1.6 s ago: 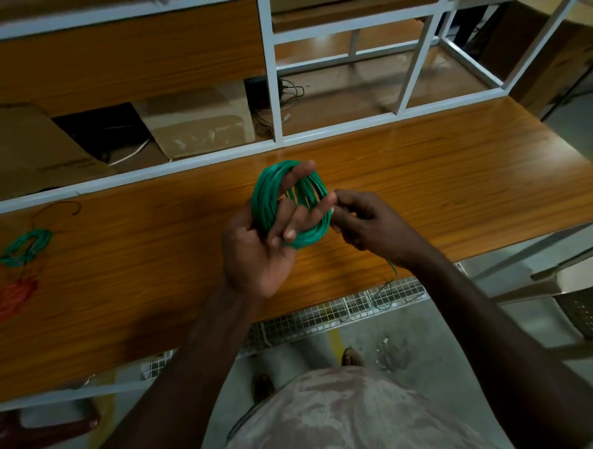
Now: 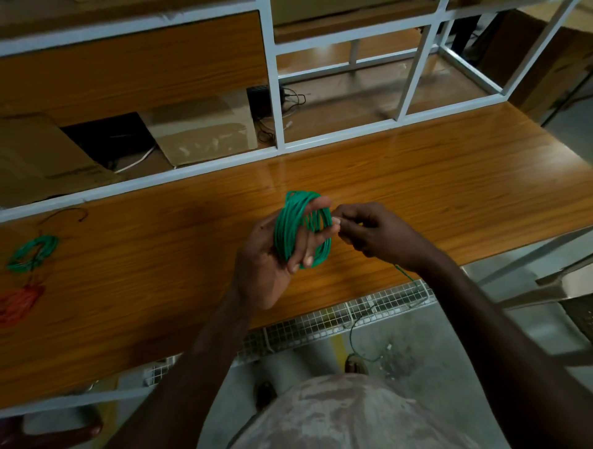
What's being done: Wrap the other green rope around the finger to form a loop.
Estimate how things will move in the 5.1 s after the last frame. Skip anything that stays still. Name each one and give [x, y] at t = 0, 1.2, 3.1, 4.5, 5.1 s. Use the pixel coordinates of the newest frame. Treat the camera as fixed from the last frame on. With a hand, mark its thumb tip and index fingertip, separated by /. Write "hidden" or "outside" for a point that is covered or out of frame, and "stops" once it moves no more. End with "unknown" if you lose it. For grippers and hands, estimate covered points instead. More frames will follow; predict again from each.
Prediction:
large green rope coil: [303, 229] [314, 244] [329, 249] [325, 274] [340, 259]
left hand: [297, 217]/[320, 209] [314, 232]/[340, 235] [330, 236]/[351, 235] [329, 255]/[331, 283] [322, 217]/[332, 246]
right hand: [335, 220]/[336, 236] [366, 174]/[364, 188] [359, 211]/[353, 219] [326, 270]/[328, 271] [350, 219]/[349, 233]

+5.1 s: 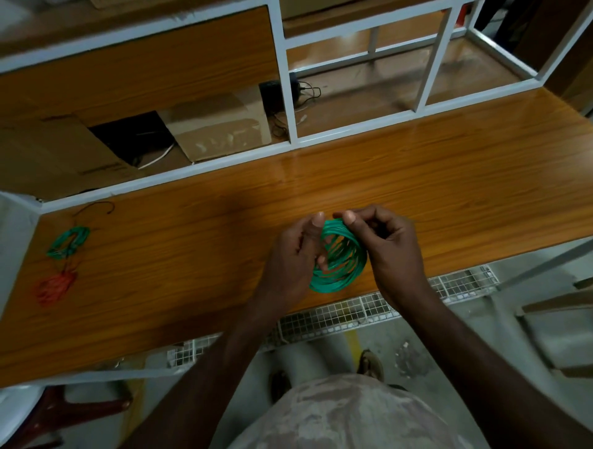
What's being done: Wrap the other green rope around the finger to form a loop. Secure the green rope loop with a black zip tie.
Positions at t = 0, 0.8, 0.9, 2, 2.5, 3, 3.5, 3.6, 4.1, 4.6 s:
large green rope coil: [337, 256] [345, 224] [331, 225] [54, 243] [54, 238] [54, 233] [87, 221] [99, 221] [152, 213] [181, 207]
black zip tie: [95, 203] [95, 203] [95, 203] [95, 203] [95, 203] [111, 191] [131, 186] [146, 179] [175, 184] [184, 180]
left hand: [319, 213]/[329, 242] [318, 191]/[330, 202] [312, 198]/[321, 199] [41, 226]/[41, 229] unknown
right hand: [349, 216]/[348, 230] [352, 186]/[359, 198] [341, 186]/[346, 197] [90, 205]/[89, 209] [107, 199]/[114, 198] [103, 199]/[113, 194] [130, 188]/[128, 185] [146, 177]/[143, 176] [176, 179]/[169, 182] [183, 172]/[176, 171]

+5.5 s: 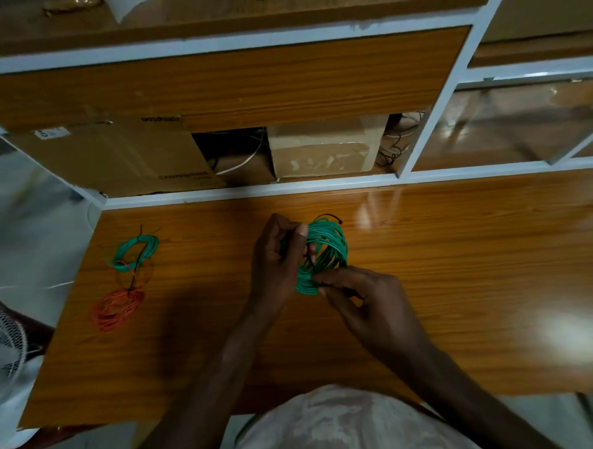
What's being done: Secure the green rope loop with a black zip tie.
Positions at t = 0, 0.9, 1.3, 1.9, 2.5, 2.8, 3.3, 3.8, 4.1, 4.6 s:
large green rope coil: [321, 256] [323, 255] [323, 258] [324, 260] [325, 266] [328, 271] stops
black zip tie: [317, 243] [319, 244] [322, 247] [320, 238] [327, 242] [335, 240] [340, 248] [342, 250] stops
left hand: [302, 227]/[300, 239] [308, 222]/[295, 199] [311, 225]/[313, 218] [313, 227]/[320, 222] [316, 226]/[323, 228] [323, 226]/[330, 226] [323, 223]/[330, 223] [325, 224]/[332, 221] stops
right hand: [326, 288]/[317, 276] [350, 271]/[346, 263] [354, 271]/[349, 261] [351, 273]/[349, 265] [350, 247]/[357, 233] [347, 232]/[356, 217] [344, 232]/[353, 233] [343, 223]/[358, 222] [343, 223]/[359, 220] [343, 225]/[363, 222]

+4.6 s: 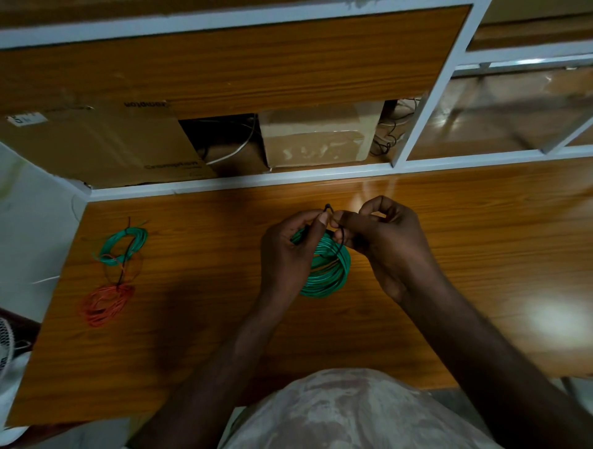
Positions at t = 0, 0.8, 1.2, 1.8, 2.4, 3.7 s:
large green rope coil: [323, 264] [325, 265] [324, 263] [323, 263] [321, 268] [330, 281]
black zip tie: [340, 243] [341, 241] [342, 240] [343, 240] [344, 237] [340, 229]
left hand: [322, 216]/[330, 212] [324, 221]/[333, 221] [325, 218]/[332, 214] [325, 220]/[332, 217] [332, 231]/[339, 226] [322, 243]/[334, 245]
right hand: [338, 216]/[359, 212] [340, 213]/[359, 213] [342, 216]/[359, 212] [342, 216]/[362, 215] [350, 214]/[344, 214] [357, 178]/[352, 183]

